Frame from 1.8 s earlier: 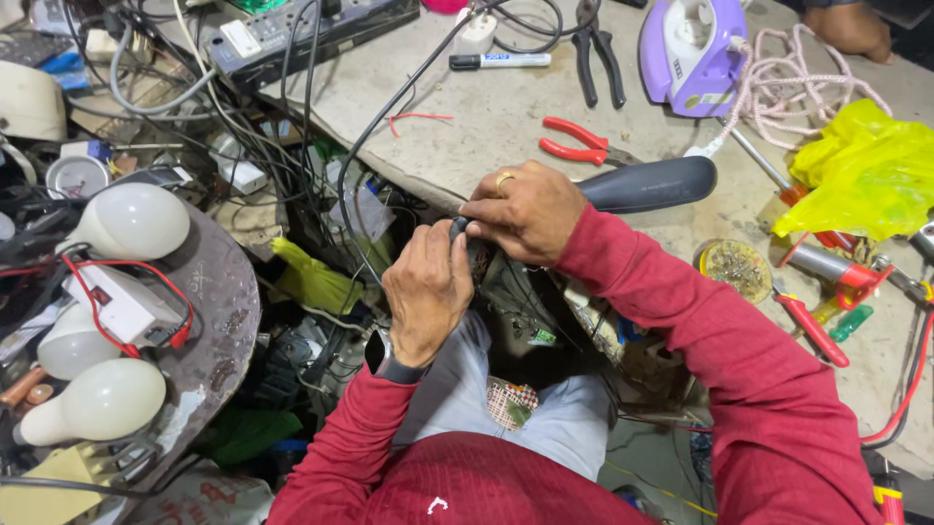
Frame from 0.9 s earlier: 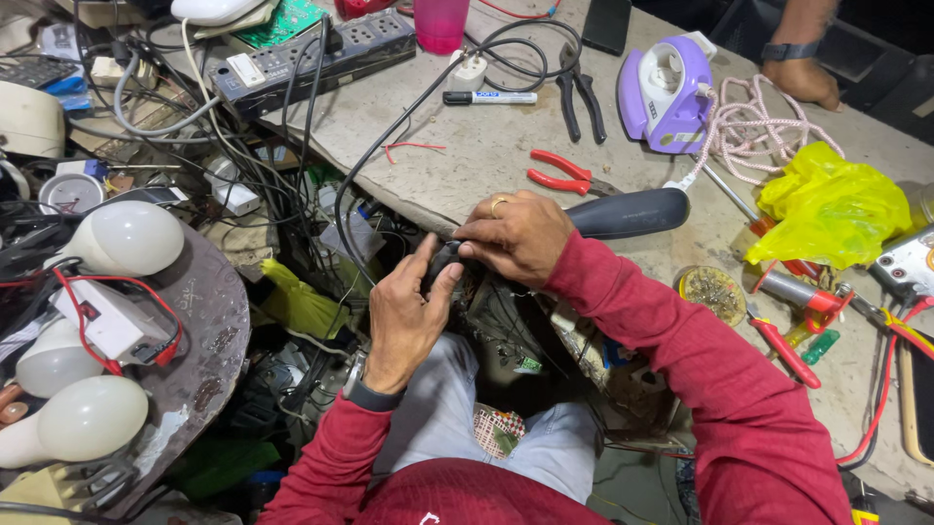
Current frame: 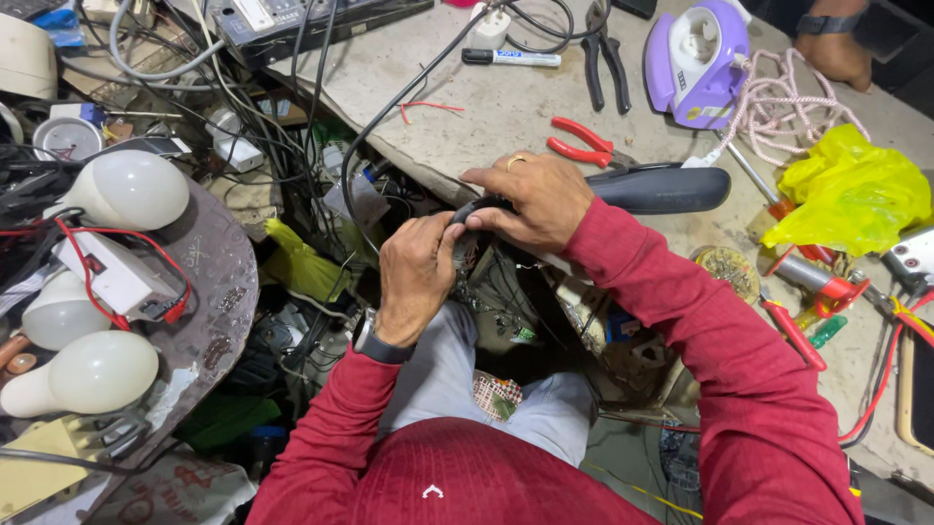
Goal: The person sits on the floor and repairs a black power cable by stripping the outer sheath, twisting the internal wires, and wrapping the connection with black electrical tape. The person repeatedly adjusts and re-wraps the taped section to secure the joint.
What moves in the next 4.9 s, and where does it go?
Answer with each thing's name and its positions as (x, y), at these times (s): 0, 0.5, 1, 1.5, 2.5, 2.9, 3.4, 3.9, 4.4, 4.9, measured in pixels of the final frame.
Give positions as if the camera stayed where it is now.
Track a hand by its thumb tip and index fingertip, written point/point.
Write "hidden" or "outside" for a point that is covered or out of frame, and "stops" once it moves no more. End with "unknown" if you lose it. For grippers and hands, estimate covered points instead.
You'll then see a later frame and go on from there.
black power cable with taped joint: (467, 213) (463, 213) (458, 224) (445, 237) (469, 210) (464, 207) (478, 219) (477, 224) (489, 225) (492, 221)
dark grey hair straightener: (636, 191) (647, 187) (632, 207) (628, 206) (619, 203) (611, 202) (612, 211) (600, 216) (598, 212) (614, 203)
left hand: (459, 222)/(455, 212) (469, 236)/(444, 201) (472, 249)/(441, 210) (467, 237)/(445, 235) (465, 220)/(458, 206) (451, 224)/(457, 202) (467, 224)/(476, 236) (461, 227)/(481, 228) (476, 225)/(491, 231) (472, 223)/(489, 227)
right hand: (477, 218)/(473, 182) (477, 216)/(481, 193) (474, 223)/(476, 197) (503, 220)/(501, 208) (501, 217)/(491, 203) (503, 216)/(494, 202) (495, 233)/(482, 211) (491, 244)/(485, 221) (489, 233)/(482, 223) (507, 241)/(493, 206)

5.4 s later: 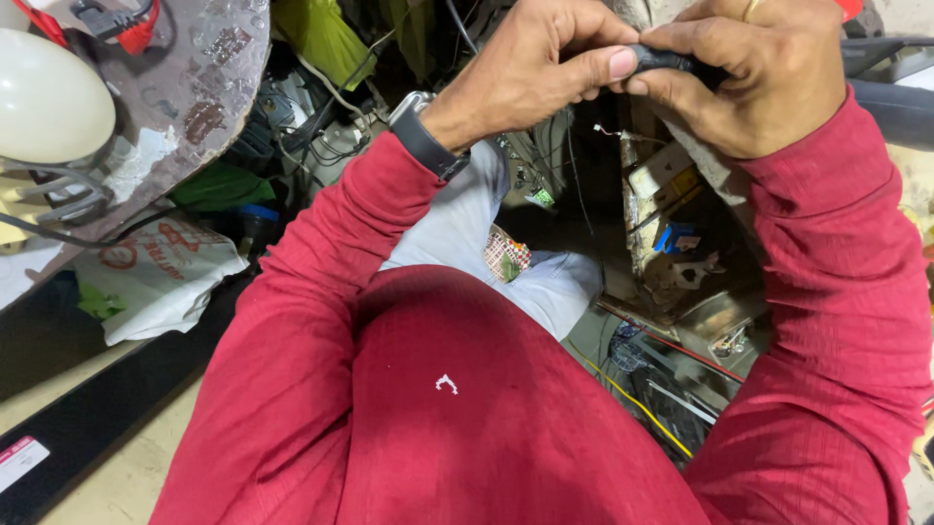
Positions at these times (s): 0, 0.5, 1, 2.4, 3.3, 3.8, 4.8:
black power cable with taped joint: (652, 60) (653, 62) (655, 80) (647, 73) (630, 72) (633, 60) (634, 59)
dark grey hair straightener: (890, 99) (895, 106) (884, 102) (878, 115) (872, 105) (879, 102) (871, 95)
left hand: (633, 60)/(642, 58) (627, 59)/(646, 50) (631, 69)/(632, 74) (623, 76)/(633, 67) (608, 90)/(618, 51) (613, 85)/(625, 18) (612, 80)/(622, 45)
right hand: (643, 83)/(663, 46) (642, 89)/(668, 55) (646, 99)/(664, 78) (639, 95)/(655, 61) (638, 89)/(652, 54) (643, 86)/(662, 40) (637, 102)/(660, 44)

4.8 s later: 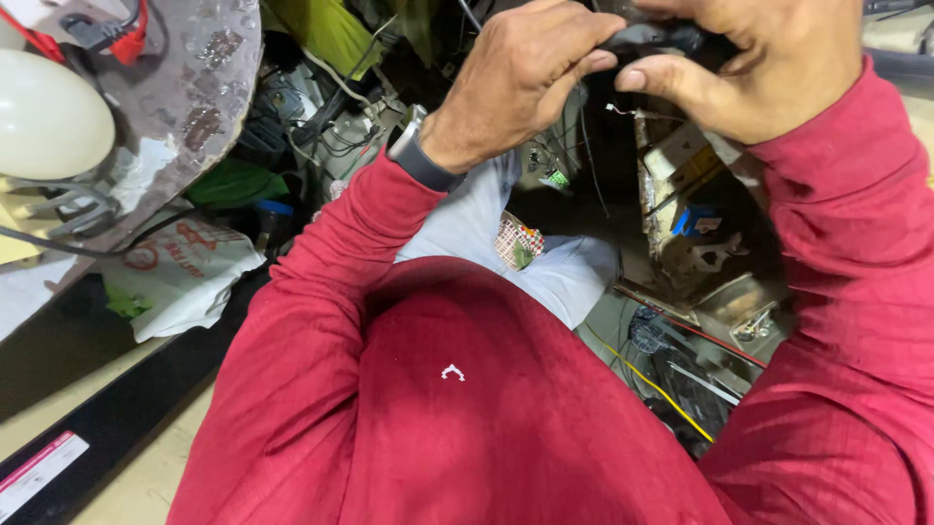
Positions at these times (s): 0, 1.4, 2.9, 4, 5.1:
black power cable with taped joint: (636, 38) (628, 51) (655, 54) (645, 55) (626, 54)
dark grey hair straightener: (899, 69) (899, 77) (927, 80) (920, 81) outside
left hand: (613, 62)/(623, 24) (602, 74)/(621, 18) (629, 66)/(648, 51) (616, 78)/(632, 28) (598, 57)/(594, 101)
right hand: (641, 85)/(664, 21) (647, 83)/(661, 37) (664, 88)/(685, 34) (664, 84)/(675, 37) (647, 85)/(655, 24)

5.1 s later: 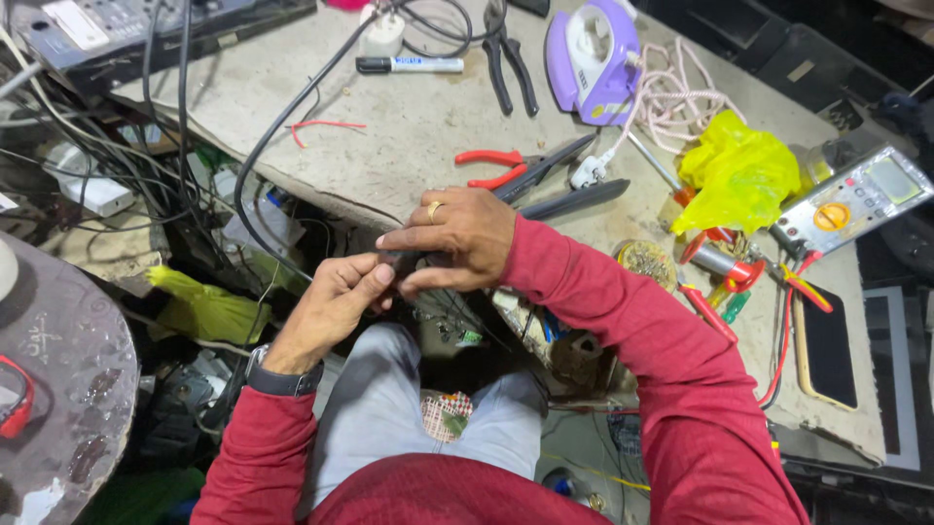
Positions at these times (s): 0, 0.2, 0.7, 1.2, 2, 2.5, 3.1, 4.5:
black power cable with taped joint: (397, 262) (402, 263) (398, 264) (390, 274) (389, 279) (408, 270) (417, 263) (419, 256)
dark grey hair straightener: (537, 201) (538, 205) (535, 203) (516, 224) (510, 238) (516, 237) (533, 228) (530, 225)
left hand: (387, 267)/(404, 288) (390, 269)/(406, 281) (389, 272)/(406, 259) (387, 280)/(384, 281) (389, 283)/(393, 282) (393, 282)/(404, 267) (399, 275)/(416, 276) (401, 263)/(415, 272)
right hand: (411, 277)/(393, 250) (410, 277)/(397, 260) (417, 275)/(401, 254) (403, 286)/(384, 263) (413, 277)/(402, 272) (424, 287)/(403, 260) (438, 284)/(423, 246) (425, 265)/(416, 249)

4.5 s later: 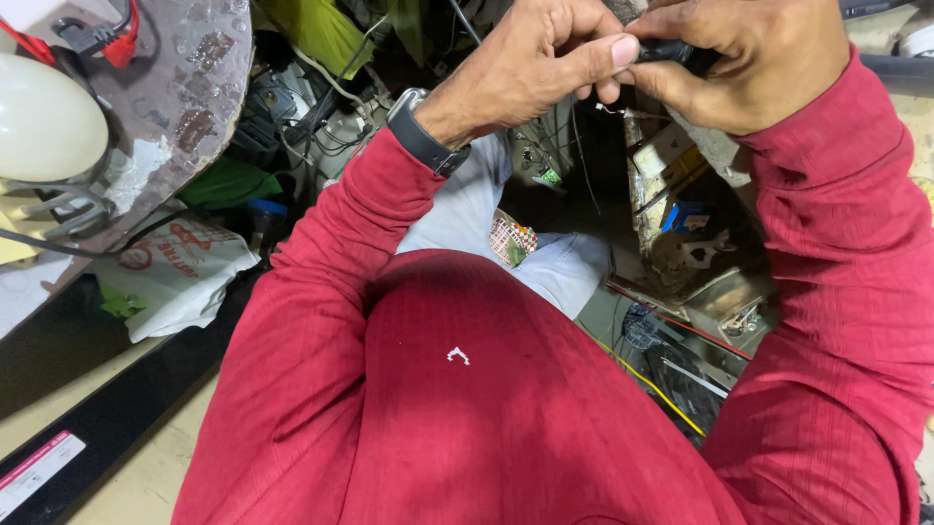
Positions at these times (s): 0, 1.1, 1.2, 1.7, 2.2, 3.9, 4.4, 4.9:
black power cable with taped joint: (654, 51) (652, 58) (656, 63) (664, 59) (661, 52) (650, 25) (654, 30) (638, 26)
dark grey hair straightener: (895, 73) (904, 79) (902, 84) (911, 78) (916, 73) hidden hidden hidden
left hand: (627, 49)/(624, 76) (621, 59)/(631, 73) (623, 58)/(629, 76) (638, 56)/(640, 77) (638, 59)/(640, 76) (626, 87)/(630, 8) (616, 51)/(646, 2) (612, 59)/outside
right hand: (650, 72)/(658, 36) (653, 74)/(656, 44) (651, 78)/(658, 51) (663, 92)/(664, 41) (661, 86)/(667, 38) unknown

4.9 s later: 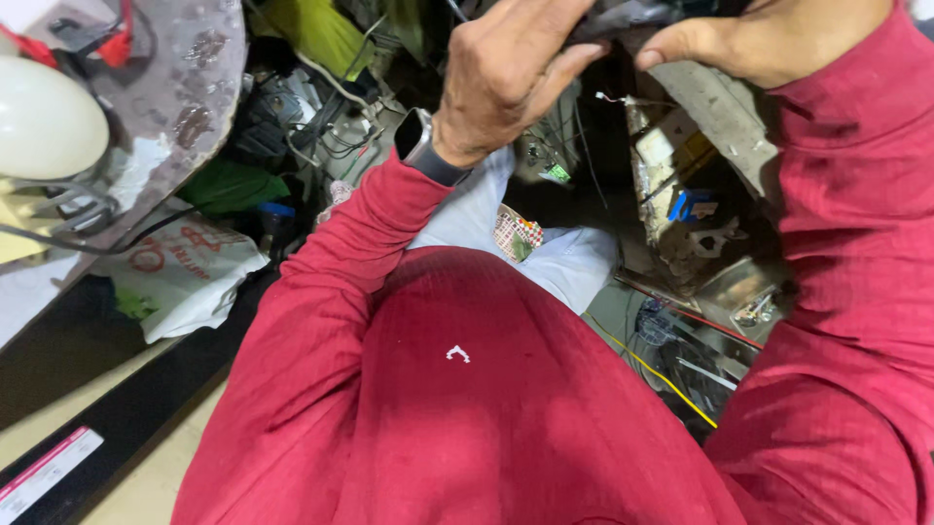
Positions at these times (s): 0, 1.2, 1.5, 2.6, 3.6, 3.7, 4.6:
black power cable with taped joint: (620, 17) (613, 18) (618, 18) (618, 27) (625, 24) (625, 25) (655, 15)
left hand: (597, 52)/outside (594, 71)/outside (598, 58)/(590, 3) (587, 30)/(608, 46) (611, 59)/outside (618, 59)/outside (613, 38)/outside
right hand: (644, 67)/(668, 14) (655, 51)/(698, 6) (669, 61)/(691, 6) (651, 73)/(665, 33) (647, 72)/(660, 7) (650, 69)/(659, 2) (682, 39)/(685, 11)

